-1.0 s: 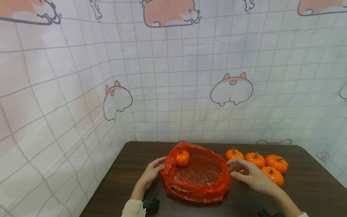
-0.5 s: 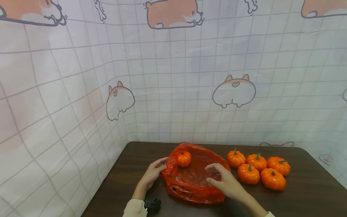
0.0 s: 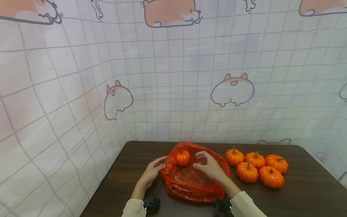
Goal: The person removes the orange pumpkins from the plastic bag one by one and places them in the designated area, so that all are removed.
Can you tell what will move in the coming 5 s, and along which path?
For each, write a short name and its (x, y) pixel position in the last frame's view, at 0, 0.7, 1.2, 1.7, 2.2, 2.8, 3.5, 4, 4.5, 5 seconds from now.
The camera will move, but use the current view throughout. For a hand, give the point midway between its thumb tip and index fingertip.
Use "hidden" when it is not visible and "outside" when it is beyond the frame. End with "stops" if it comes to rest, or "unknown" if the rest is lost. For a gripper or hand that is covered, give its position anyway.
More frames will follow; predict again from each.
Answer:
small orange pumpkin: (183, 158) (183, 158) (183, 157) (183, 157) (183, 159) (185, 161) (190, 163) (195, 165) (203, 168) (214, 171)
right hand: (193, 158) (185, 155) (184, 154) (183, 155) (183, 155) (185, 157) (191, 158) (196, 160) (204, 163) (215, 167)

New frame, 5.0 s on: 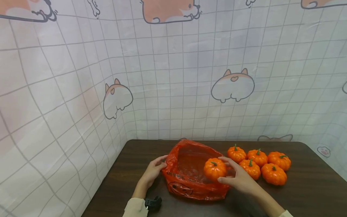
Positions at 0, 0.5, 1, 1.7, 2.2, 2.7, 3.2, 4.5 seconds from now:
small orange pumpkin: (215, 169) (228, 172) (240, 174) (248, 181) (259, 186) (265, 190) stops
right hand: (216, 164) (229, 167) (240, 169) (250, 177) (261, 181) (266, 185) stops

